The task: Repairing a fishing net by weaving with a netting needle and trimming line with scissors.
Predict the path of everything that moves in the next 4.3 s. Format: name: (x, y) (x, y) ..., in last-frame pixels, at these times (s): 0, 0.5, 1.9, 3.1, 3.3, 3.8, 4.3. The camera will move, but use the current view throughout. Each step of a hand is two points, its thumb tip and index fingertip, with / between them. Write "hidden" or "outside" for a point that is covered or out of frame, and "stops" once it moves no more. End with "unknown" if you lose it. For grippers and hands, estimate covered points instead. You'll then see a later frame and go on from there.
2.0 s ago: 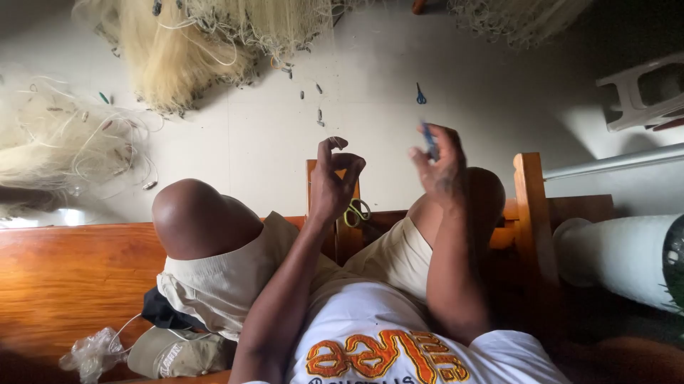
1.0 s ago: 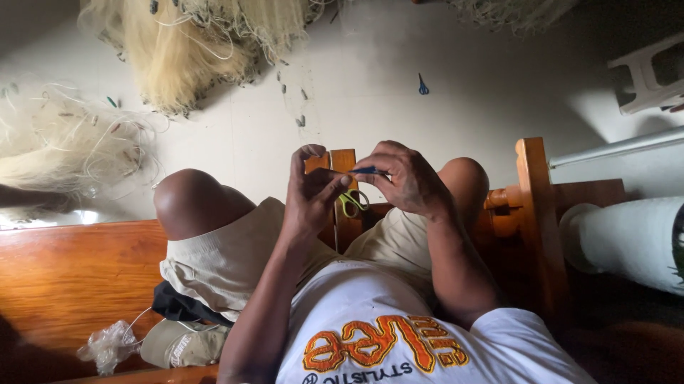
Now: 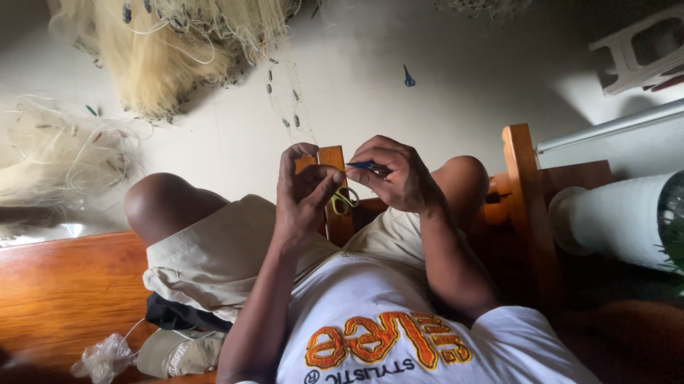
blue netting needle: (368, 166) (373, 149) (311, 164) (313, 166) (313, 167) (303, 168) (284, 177)
fishing net with small weights: (285, 98) (254, 105) (247, 118) (246, 118) (244, 118) (241, 117) (251, 114)
left hand: (345, 176)/(319, 150) (288, 168)/(272, 171) (275, 177)/(261, 190) (279, 181)/(261, 196) (277, 180)/(259, 196) (277, 181)/(256, 195) (294, 180)/(267, 188)
right hand: (349, 172)/(348, 168) (348, 150)/(348, 151) (289, 171)/(287, 171) (291, 174)/(289, 177) (291, 177)/(289, 177) (302, 158)/(300, 158) (283, 168)/(281, 154)

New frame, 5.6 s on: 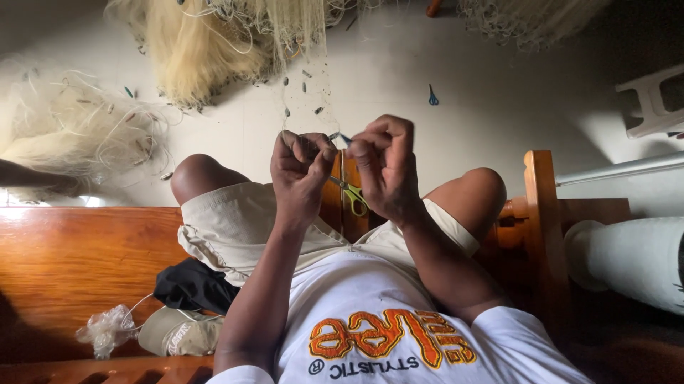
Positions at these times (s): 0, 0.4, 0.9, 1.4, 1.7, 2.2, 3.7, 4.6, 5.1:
blue netting needle: (351, 143) (416, 159) (421, 191) (381, 217) (388, 203) hidden (309, 161) (331, 135) (307, 162)
fishing net with small weights: (306, 90) (301, 92) (296, 94) (300, 97) (291, 94) (269, 96) (278, 97) (282, 96) (291, 91)
left hand: (335, 151)/(306, 159) (324, 148)/(300, 158) (316, 148)/(294, 158) (318, 154)/(293, 161) (308, 148)/(285, 156) (276, 154)/(264, 154) (227, 217)/(276, 166) (250, 207)/(276, 163) (232, 190)/(294, 146)
right hand: (357, 143)/(369, 127) (413, 158)/(394, 138) (409, 194)/(403, 190) (370, 214)/(383, 230) (381, 203)/(392, 215) (376, 205)/(380, 199) (317, 161)/(316, 147) (337, 117)/(346, 113) (313, 179)/(298, 142)

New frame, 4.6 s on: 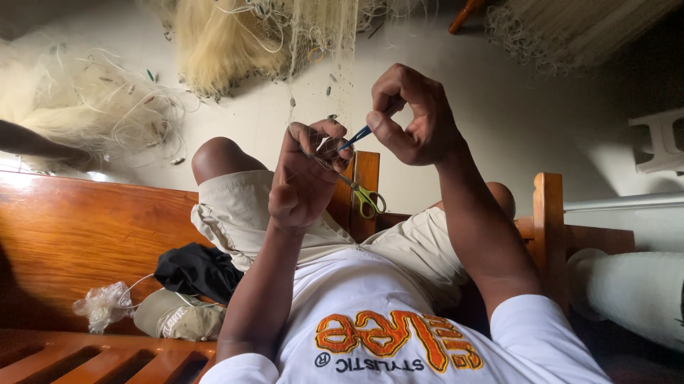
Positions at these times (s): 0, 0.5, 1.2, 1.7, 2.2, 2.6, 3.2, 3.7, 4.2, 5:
blue netting needle: (363, 131) (341, 153) (429, 204) (507, 249) (385, 162) (351, 132) (350, 139) (367, 139) (366, 140) (359, 138)
fishing net with small weights: (323, 87) (330, 85) (321, 90) (318, 90) (312, 87) (315, 89) (327, 89) (327, 92) (330, 90) (340, 88)
left hand: (281, 192)/(306, 153) (262, 174)/(324, 139) (330, 165)/(310, 155) (337, 142)/(307, 153) (269, 141)/(297, 144) (270, 150)/(305, 146) (254, 144)/(317, 145) (269, 156)/(318, 149) (269, 162)/(319, 150) (268, 162)/(333, 145)
right hand: (372, 114)/(380, 111) (345, 171)/(336, 132) (360, 207)/(361, 202) (445, 228)/(426, 227) (385, 179)/(374, 149) (361, 133)/(357, 126) (356, 138)/(353, 117) (374, 134)/(374, 117) (374, 134)/(373, 120) (378, 131)/(370, 108)

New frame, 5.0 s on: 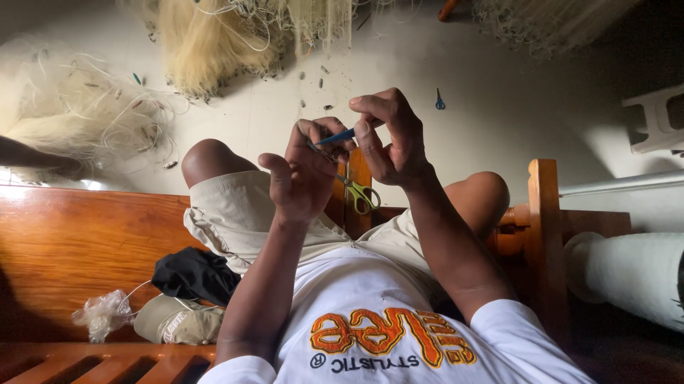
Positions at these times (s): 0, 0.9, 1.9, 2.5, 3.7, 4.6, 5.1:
blue netting needle: (344, 134) (387, 149) (517, 207) (338, 128) (445, 126) (344, 140) (337, 132)
fishing net with small weights: (323, 83) (308, 90) (301, 85) (300, 82) (304, 85) stops
left hand: (253, 163)/(320, 143) (311, 158)/(310, 151) (319, 134)/(296, 147) (302, 137)/(295, 142) (304, 136)/(291, 143) (281, 142)/(294, 143) (277, 134)/(303, 142)
right hand: (363, 126)/(354, 103) (375, 161)/(372, 148) (461, 211)/(477, 207) (347, 130)/(338, 125) (440, 137)/(438, 138) (354, 143)/(347, 131) (346, 131)/(341, 126)

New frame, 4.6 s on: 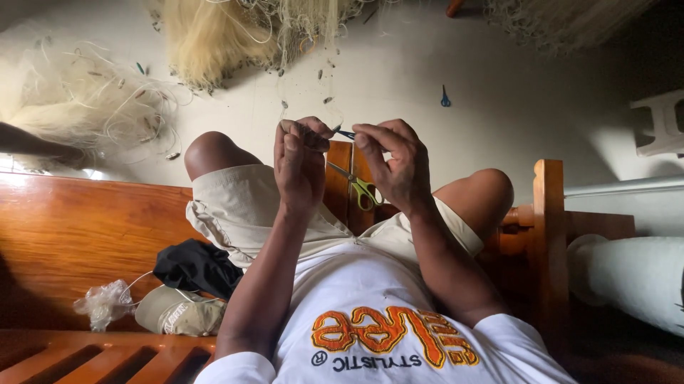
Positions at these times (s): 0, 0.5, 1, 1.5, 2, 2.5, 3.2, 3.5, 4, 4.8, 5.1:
blue netting needle: (351, 135) (344, 127) (510, 158) (361, 238) (335, 255) (362, 266) (370, 112) (344, 118) (335, 114) (427, 127) (439, 159)
fishing net with small weights: (310, 79) (313, 79) (303, 81) (299, 84) (304, 88) (297, 87) (306, 81) (307, 78) (313, 75) (313, 75) (306, 79)
left hand: (287, 136)/(300, 138) (282, 128)/(308, 137) (289, 131)/(289, 138) (283, 137)/(286, 141) (299, 146)/(293, 151) (309, 141)/(289, 155) (293, 121)/(297, 139) (296, 116)/(301, 137) (308, 111)/(313, 127) (312, 119)/(311, 136) (312, 128)/(303, 142)
right hand: (361, 139)/(354, 127) (353, 126)/(348, 122) (499, 171)/(490, 152) (356, 238)/(344, 230) (338, 250)/(321, 247) (354, 262)/(339, 260) (385, 114)/(365, 98) (359, 115)/(351, 110) (338, 122)/(337, 89) (422, 153)/(424, 125) (397, 204)/(393, 206)

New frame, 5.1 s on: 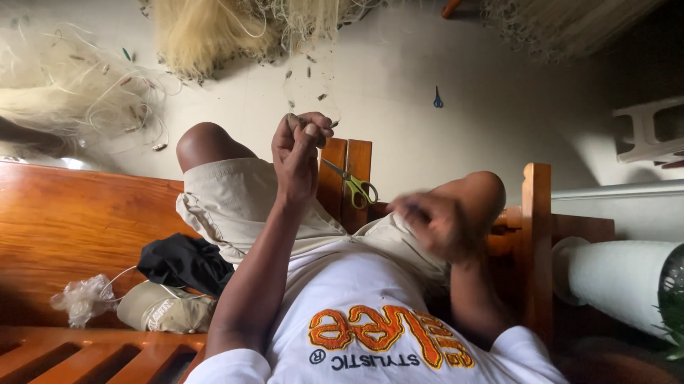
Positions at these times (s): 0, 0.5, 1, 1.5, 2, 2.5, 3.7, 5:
blue netting needle: (444, 161) (474, 238) (389, 247) (338, 108) (334, 126) (461, 122) (376, 255) (328, 147)
fishing net with small weights: (309, 75) (313, 77) (307, 73) (308, 72) (319, 74) (314, 77) (308, 65) (325, 72)
left hand: (314, 125)/(303, 139) (331, 130)/(304, 145) (319, 122)/(302, 138) (291, 111)/(307, 130) (310, 117)/(320, 129) (308, 119)/(315, 138) (318, 108)/(298, 137) (305, 123)/(334, 124)
right hand: (397, 204)/(393, 206) (450, 230)/(416, 230) (403, 227)/(375, 205) (349, 103)/(344, 93) (329, 149)/(331, 106) (453, 133)/(434, 128) (359, 251)/(349, 246) (352, 158)/(370, 123)

